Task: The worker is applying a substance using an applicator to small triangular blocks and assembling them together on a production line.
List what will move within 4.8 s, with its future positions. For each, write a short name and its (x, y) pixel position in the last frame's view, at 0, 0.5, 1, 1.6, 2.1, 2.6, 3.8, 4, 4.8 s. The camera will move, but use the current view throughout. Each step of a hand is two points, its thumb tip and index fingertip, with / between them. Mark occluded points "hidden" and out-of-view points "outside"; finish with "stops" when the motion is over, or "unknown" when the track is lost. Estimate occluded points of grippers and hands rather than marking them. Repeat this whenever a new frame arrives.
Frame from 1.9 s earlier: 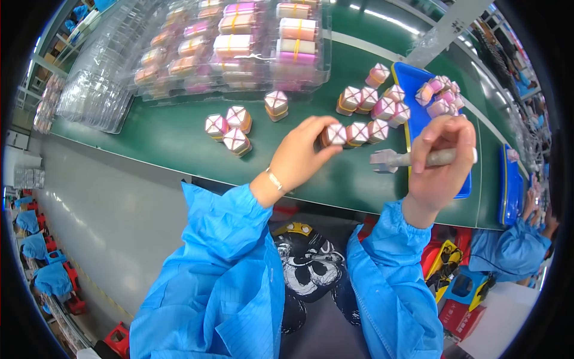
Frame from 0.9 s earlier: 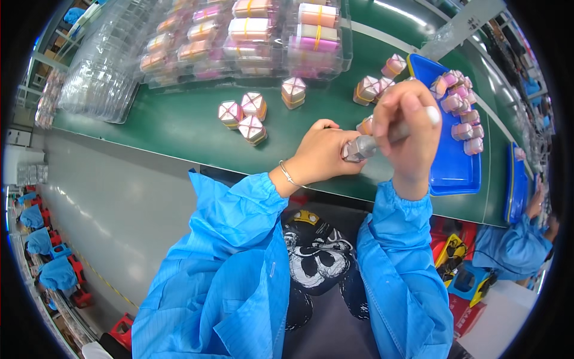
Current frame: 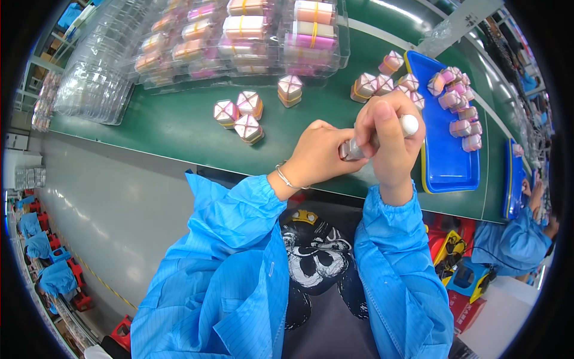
gray applicator tool with white end: (377, 139) (379, 135) (446, 136) (387, 130) (402, 154) (429, 161) (389, 156) (390, 155) (402, 120)
banded bundle of triangular blocks: (346, 151) (343, 151) (349, 150) (319, 116) (309, 112) stops
banded bundle of triangular blocks: (369, 122) (369, 122) (369, 122) (368, 128) (353, 156) (357, 159) (351, 166) (351, 165) (337, 156)
left hand: (361, 163)/(358, 147) (362, 165)/(359, 144) (355, 166)/(360, 136) (317, 107)/(308, 97) (329, 151)/(298, 110) (367, 175)/(362, 149) (371, 178)/(367, 155) (369, 180)/(366, 153) (327, 130)/(344, 130)
right hand: (376, 102)/(367, 119) (379, 98)/(377, 121) (480, 107)/(461, 111) (368, 134)/(371, 109) (374, 156)/(376, 120) (460, 135)/(445, 127) (392, 119)/(378, 129) (390, 121)/(378, 130) (384, 122)/(393, 110)

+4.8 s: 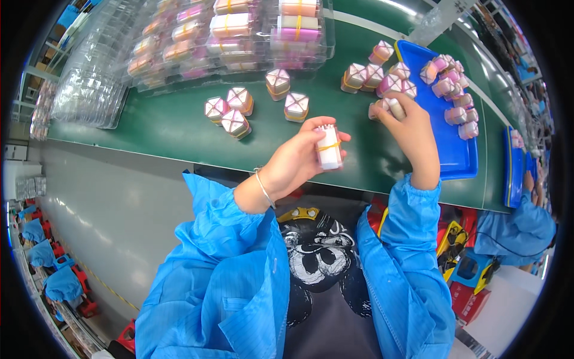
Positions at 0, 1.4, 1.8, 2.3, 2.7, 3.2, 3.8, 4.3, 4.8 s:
gray applicator tool with white end: (395, 109) (426, 134) (394, 132) (391, 132) (391, 133) (445, 132) (373, 75) (444, 118) (397, 160)
banded bundle of triangular blocks: (328, 146) (297, 123) stops
banded bundle of triangular blocks: (379, 110) (359, 145) (351, 146) (352, 146) (351, 147) (357, 147) (356, 137) (361, 126) (350, 106)
banded bundle of triangular blocks: (372, 77) (372, 77) (372, 77) (372, 77) (372, 77) (372, 77) (372, 75) (405, 94) (374, 152)
left hand: (317, 121)/(336, 121) (366, 161)/(366, 131) (368, 162)/(369, 135) (367, 161)/(369, 137) (365, 160)/(367, 138) (364, 153)/(364, 124) (351, 111)/(348, 117) (375, 134)/(356, 116) (371, 146)/(372, 108)
right hand: (377, 111)/(385, 100) (451, 103)/(424, 101) (400, 97)/(377, 106) (386, 98)/(374, 111) (384, 101)/(375, 115) (454, 94)/(437, 90) (355, 75)/(365, 58) (416, 101)/(417, 91) (380, 170)/(378, 138)

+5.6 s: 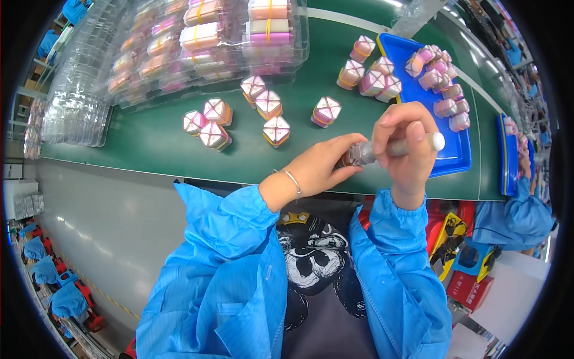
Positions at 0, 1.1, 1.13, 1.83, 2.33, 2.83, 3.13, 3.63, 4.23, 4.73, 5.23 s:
gray applicator tool with white end: (397, 148) (391, 146) (392, 145) (408, 95) (401, 92) (383, 143) (398, 145) (436, 160) (421, 151) (419, 149) (405, 135)
banded bundle of triangular blocks: (352, 156) (350, 157) (351, 157) (343, 153) (335, 147) (327, 142) (331, 142) (330, 126) (329, 118) stops
banded bundle of triangular blocks: (389, 88) (389, 88) (389, 88) (388, 88) (388, 91) (359, 142) (359, 140) (359, 140) (366, 141) (361, 147) (357, 147)
left hand: (357, 171)/(363, 141) (358, 169)/(359, 148) (358, 169)/(359, 147) (322, 120)/(359, 131) (342, 135)/(333, 115) (315, 111)/(324, 118) (333, 124)/(322, 121) (338, 140)/(330, 111) (370, 155)/(370, 119) (366, 162)/(364, 130) (367, 162)/(365, 130)
right hand: (418, 124)/(383, 120) (388, 115)/(383, 142) (388, 114)/(383, 142) (394, 81)/(397, 78) (384, 93)/(393, 84) (365, 146)/(365, 129) (374, 141)/(376, 118) (449, 125)/(433, 115) (430, 116)/(417, 109) (437, 114)/(421, 106) (412, 102)/(390, 99)

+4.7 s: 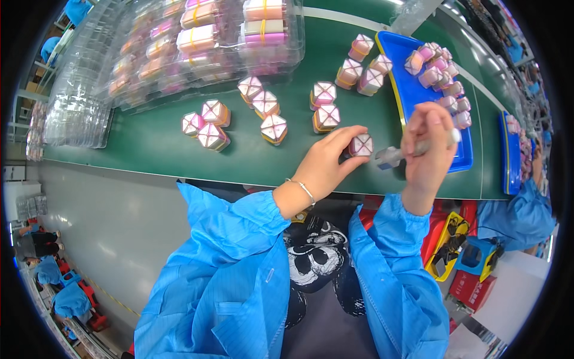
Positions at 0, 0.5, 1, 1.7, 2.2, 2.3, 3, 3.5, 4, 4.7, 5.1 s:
gray applicator tool with white end: (418, 148) (402, 134) (396, 137) (395, 137) (434, 109) (422, 95) (416, 150) (409, 163) (396, 158) (442, 160) (403, 147)
banded bundle of triangular blocks: (360, 146) (356, 146) (356, 146) (355, 147) (352, 157) (345, 160) (325, 151) (319, 130) (312, 129) stops
banded bundle of triangular blocks: (370, 82) (370, 82) (370, 82) (370, 82) (370, 82) (370, 82) (379, 146) (372, 149) (366, 148) (358, 150) (362, 154)
left hand: (366, 162)/(363, 130) (366, 161)/(364, 129) (366, 161)/(362, 135) (365, 161)/(362, 132) (363, 165)/(362, 137) (352, 153)/(356, 138) (325, 137)/(313, 129) (330, 143)/(315, 116) (370, 169)/(366, 125) (370, 168)/(372, 134) (378, 170)/(366, 146)
right hand: (436, 112)/(419, 104) (409, 100)/(386, 98) (392, 106)/(375, 115) (387, 107)/(377, 118) (434, 67)/(424, 59) (403, 67)/(398, 63) (389, 144)/(391, 128) (384, 158)/(388, 126) (373, 159)/(368, 140) (452, 129)/(435, 113) (409, 117)/(391, 105)

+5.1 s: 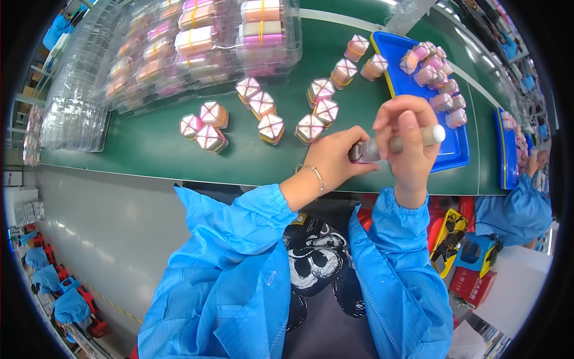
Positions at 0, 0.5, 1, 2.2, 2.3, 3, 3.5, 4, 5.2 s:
gray applicator tool with white end: (401, 144) (394, 144) (419, 139) (404, 142) (404, 143) (397, 148) (397, 144) (401, 146) (392, 99)
banded bundle of triangular blocks: (360, 153) (355, 155) (362, 153) (360, 155) (361, 155) (359, 155) (358, 155) (361, 154) (272, 157)
banded bundle of triangular blocks: (343, 74) (343, 74) (343, 74) (343, 74) (343, 74) (343, 74) (343, 74) (343, 74) (366, 88)
left hand: (375, 169)/(363, 145) (376, 168)/(368, 146) (374, 172)/(369, 138) (373, 172)/(370, 144) (372, 172)/(370, 143) (371, 172)/(370, 145) (372, 171)/(369, 146) (372, 171)/(369, 144) (295, 168)/(272, 135)
right hand: (406, 114)/(388, 103) (377, 119)/(366, 124) (434, 107)/(414, 110) (409, 112)/(393, 115) (407, 114)/(391, 117) (400, 123)/(386, 127) (398, 115)/(385, 121) (406, 120)/(394, 125) (367, 87)/(377, 67)

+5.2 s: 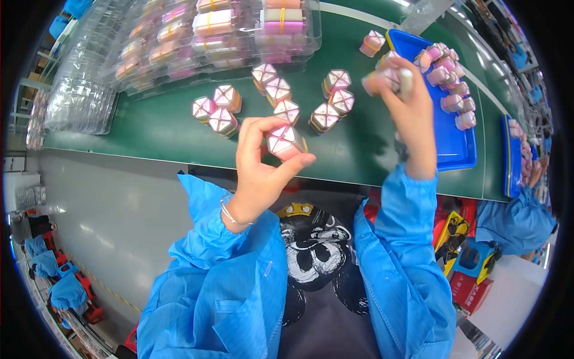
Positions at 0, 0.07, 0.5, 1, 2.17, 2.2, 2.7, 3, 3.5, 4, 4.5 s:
gray applicator tool with white end: (404, 94) (413, 112) (397, 153) (435, 148) (414, 138) (414, 138) (454, 95) (394, 60) (419, 129) (405, 167) (446, 168)
banded bundle of triangular blocks: (380, 82) (385, 96) (373, 145) (370, 144) (372, 148) (372, 148) (368, 149) (350, 146) (358, 134) (362, 120) (362, 120)
banded bundle of triangular blocks: (389, 59) (389, 59) (389, 59) (389, 59) (389, 59) (389, 59) (389, 59) (384, 62) (395, 124) (376, 160) (374, 155)
left hand: (308, 156)/(286, 122) (302, 152)/(279, 122) (318, 178)/(290, 161) (379, 163)/(378, 133) (381, 162)/(383, 136) (380, 163)/(383, 136) (378, 160)/(375, 131) (334, 112)/(363, 125) (369, 148)/(348, 121) (366, 154)/(354, 116) (378, 172)/(381, 138)
right hand: (381, 81)/(391, 63) (385, 99)/(394, 78) (381, 150)/(385, 120) (461, 130)/(445, 108) (412, 110)/(401, 114) (412, 109)/(400, 114) (451, 55)/(441, 47) (380, 61)/(385, 49) (400, 133)/(404, 110) (385, 174)/(387, 140) (483, 156)/(467, 137)

